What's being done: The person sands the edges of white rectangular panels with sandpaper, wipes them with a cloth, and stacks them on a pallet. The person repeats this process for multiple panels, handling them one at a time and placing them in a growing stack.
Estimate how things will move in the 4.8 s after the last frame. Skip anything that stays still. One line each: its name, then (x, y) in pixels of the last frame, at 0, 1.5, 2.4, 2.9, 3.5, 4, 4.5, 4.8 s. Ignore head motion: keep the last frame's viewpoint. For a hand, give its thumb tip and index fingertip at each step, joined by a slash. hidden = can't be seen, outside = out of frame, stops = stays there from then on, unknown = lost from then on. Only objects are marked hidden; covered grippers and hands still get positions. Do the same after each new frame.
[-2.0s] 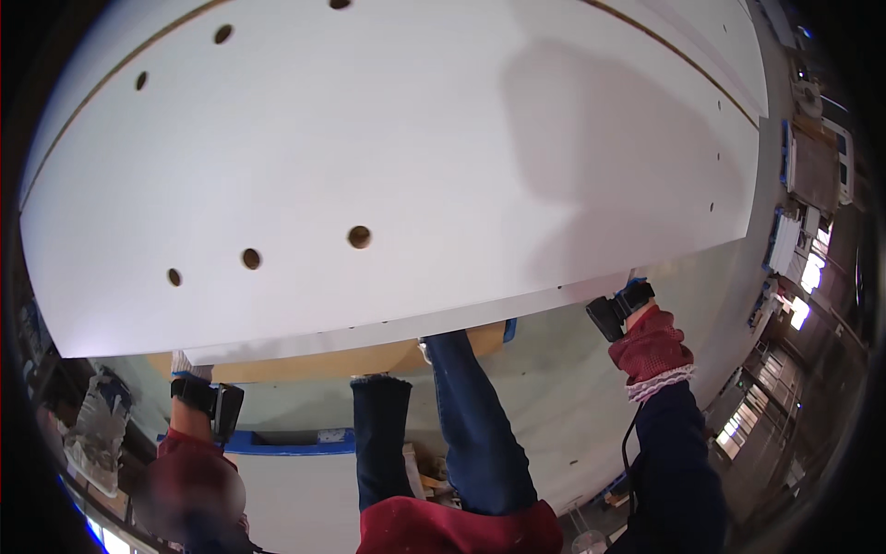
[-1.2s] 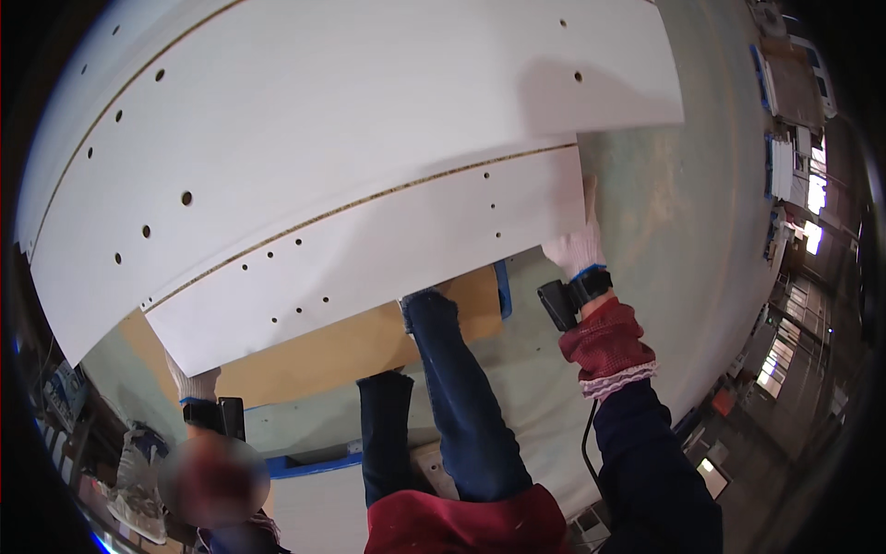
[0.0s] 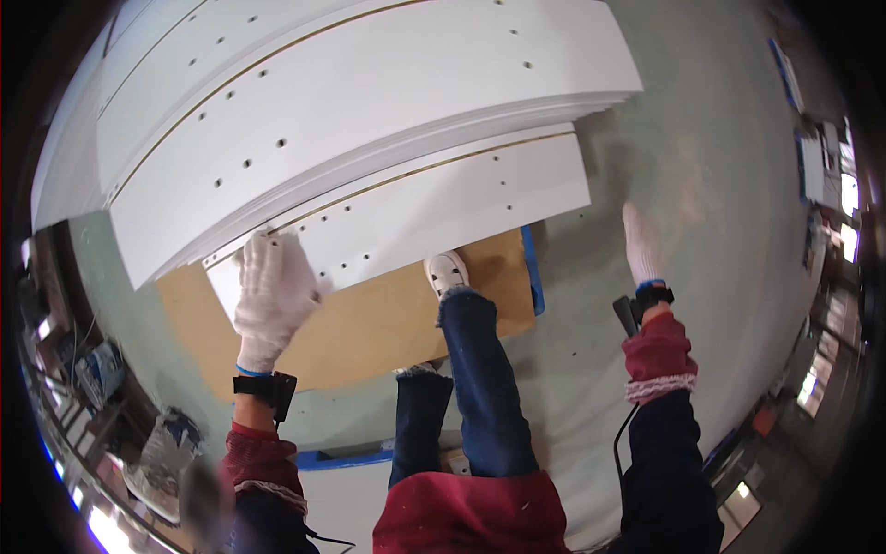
left hand: (305, 291)/(261, 239) (376, 445)/(385, 448) (384, 525)/(392, 525) (209, 539)/(213, 526) outside/(214, 551) outside outside outside
right hand: (631, 207)/(630, 213) (463, 304)/(483, 297) (266, 383)/(275, 383) (166, 449)/(186, 453) outside (183, 513)/(182, 507) (185, 550)/(185, 548) (177, 553)/(178, 549)

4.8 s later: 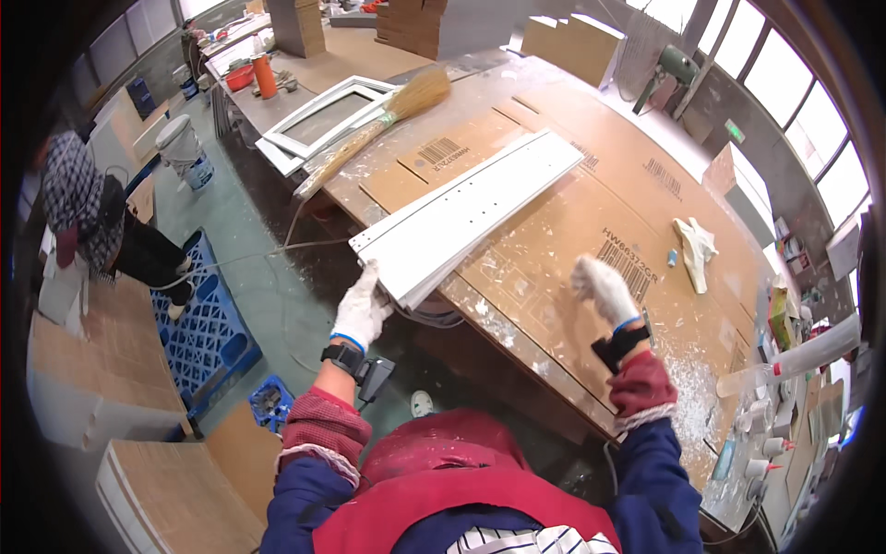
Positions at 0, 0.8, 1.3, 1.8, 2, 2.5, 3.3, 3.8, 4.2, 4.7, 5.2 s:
bunch of white drilled panels: (468, 215) (472, 214) (461, 222) (450, 246) (449, 230) (453, 257) (447, 268) (441, 306) (439, 306) (428, 344) (323, 448)
left hand: (364, 264)/(379, 269) (357, 269)/(371, 273) (316, 298)/(327, 301) (322, 294)/(337, 296) (319, 302)/(318, 301) (323, 285)/(315, 279) (314, 285)/(321, 285) (314, 275)/(313, 276) (309, 282)/(314, 283) (279, 344)/(290, 345) (270, 520)/(274, 508)
right hand: (585, 260)/(576, 267) (544, 144)/(543, 155) (493, 205)/(497, 162) (552, 180)/(565, 165) (579, 161)/(583, 171) (566, 164)/(565, 181) (557, 165)/(549, 182) (608, 244)/(599, 261) (611, 235)/(595, 248) (602, 241)/(584, 254) (379, 241)/(378, 264)

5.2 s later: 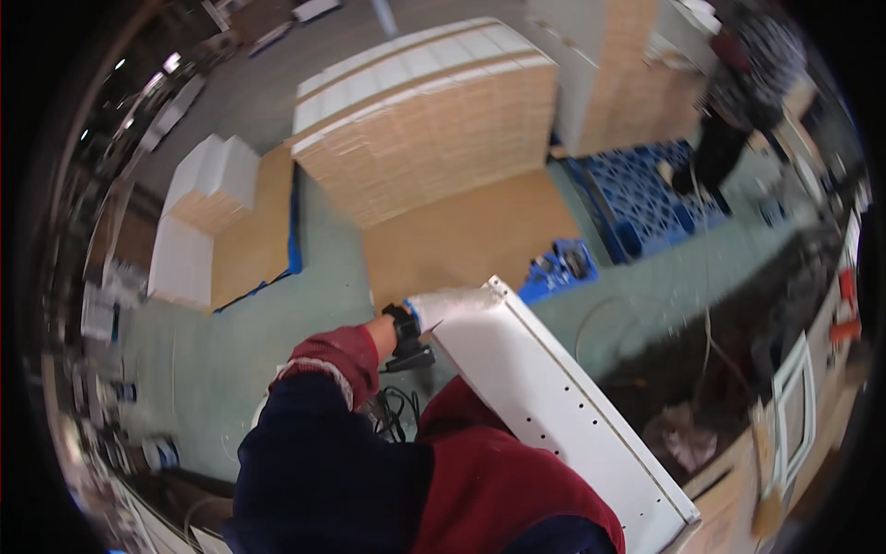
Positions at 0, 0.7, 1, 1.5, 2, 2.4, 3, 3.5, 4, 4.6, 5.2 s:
bunch of white drilled panels: (561, 415) (451, 359) (388, 368) (326, 348) (258, 275) (236, 227) (231, 181) (237, 178) (231, 174) (228, 181) (227, 181)
left hand: (489, 304)/(496, 302) (331, 450)/(336, 442) (312, 483)/(322, 475) (258, 451)/(274, 446) (193, 348)/(206, 350) (177, 279)/(187, 280) (180, 219)/(189, 222) (205, 214)/(211, 219) (204, 209)/(210, 216) (204, 228)/(208, 229) (203, 218)/(212, 213)
right hand: (691, 498)/(673, 481) (504, 193)/(494, 218) (392, 201)/(405, 218) (319, 209)/(332, 221) (259, 184)/(271, 196) (254, 145)/(264, 156) (250, 115)/(254, 125) (237, 137)/(236, 140) (220, 148)/(227, 147) (216, 119)/(227, 118) (222, 141)/(227, 140)

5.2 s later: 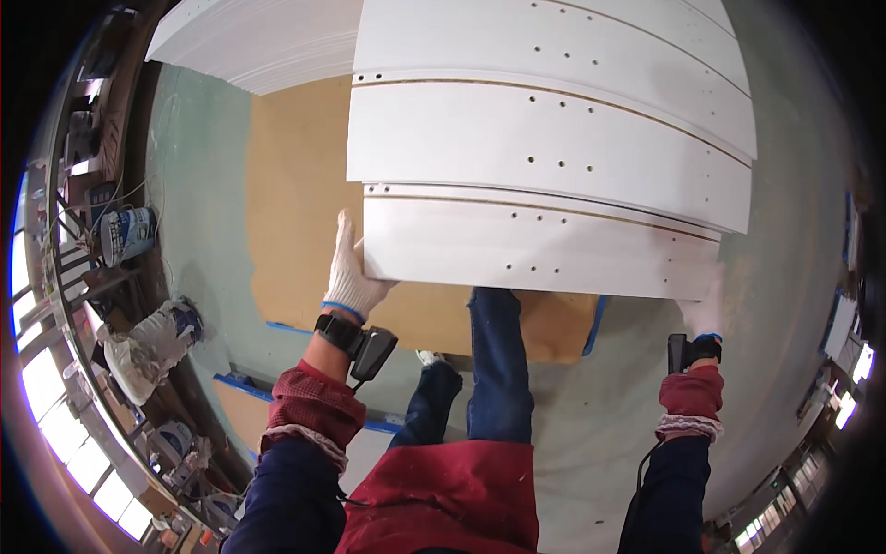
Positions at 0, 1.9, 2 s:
bunch of white drilled panels: (543, 247) (553, 231) (553, 228)
left hand: (342, 218)/(393, 220) (402, 237)/(409, 236) (401, 229)/(412, 239)

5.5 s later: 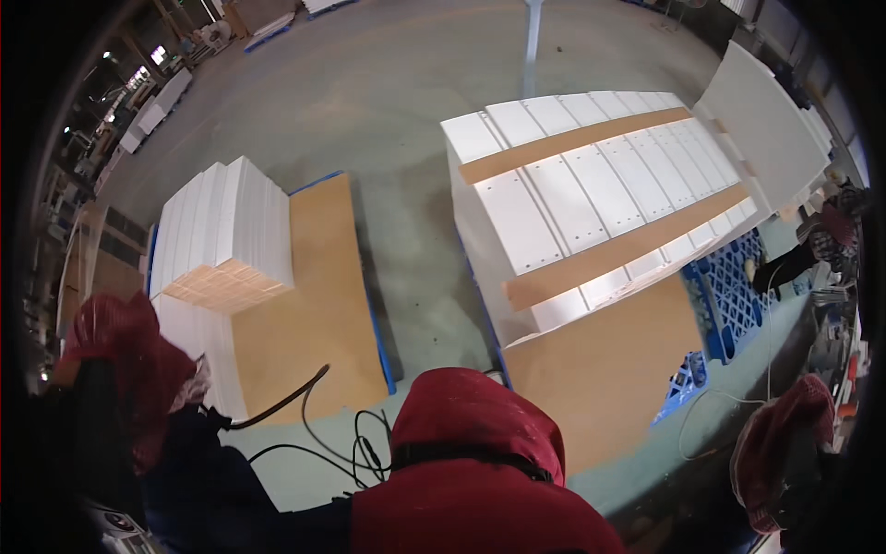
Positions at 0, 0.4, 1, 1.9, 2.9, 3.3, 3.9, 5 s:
long brown cardboard strip: (581, 137) (581, 137) (581, 137) (581, 137) (602, 134) (611, 165) (609, 288) (281, 434)
long brown cardboard strip: (637, 245) (637, 245) (637, 245) (637, 245) (690, 265) (672, 263) (610, 277) (291, 426)

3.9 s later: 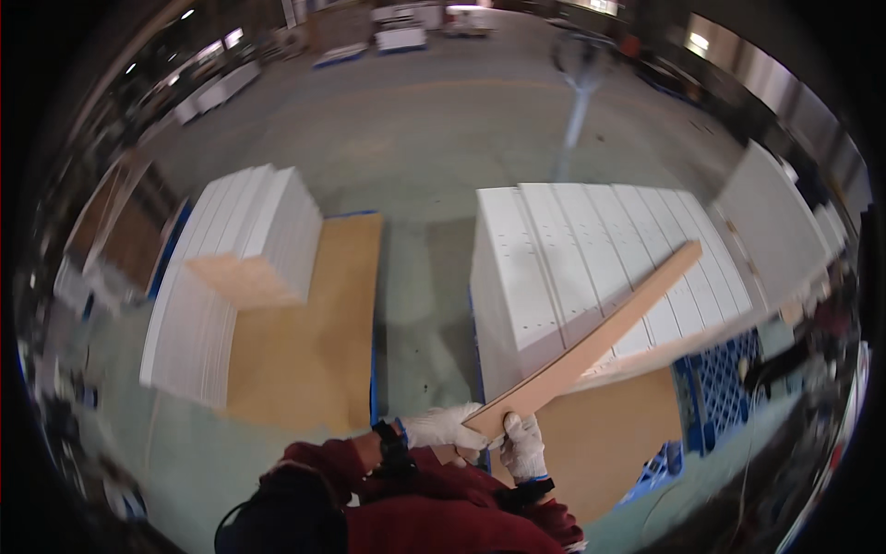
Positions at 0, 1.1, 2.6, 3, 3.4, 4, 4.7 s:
long brown cardboard strip: (588, 353) (277, 423) (292, 378) (292, 378) hidden hidden hidden
long brown cardboard strip: (592, 346) (286, 421) (296, 379) (296, 379) hidden hidden hidden
left hand: (493, 437)/(492, 431) (293, 503)/(303, 488) (316, 463)/(306, 473) (345, 413)/(341, 407) (444, 296)/(445, 278) (568, 366)/(574, 348) (681, 467)/(678, 469)
right hand: (516, 418)/(513, 405) (472, 409)/(470, 414) (508, 462)/(510, 466) (535, 461)/(531, 465) (566, 475)/(558, 478) (484, 522)/(475, 524) (578, 512)/(574, 484)

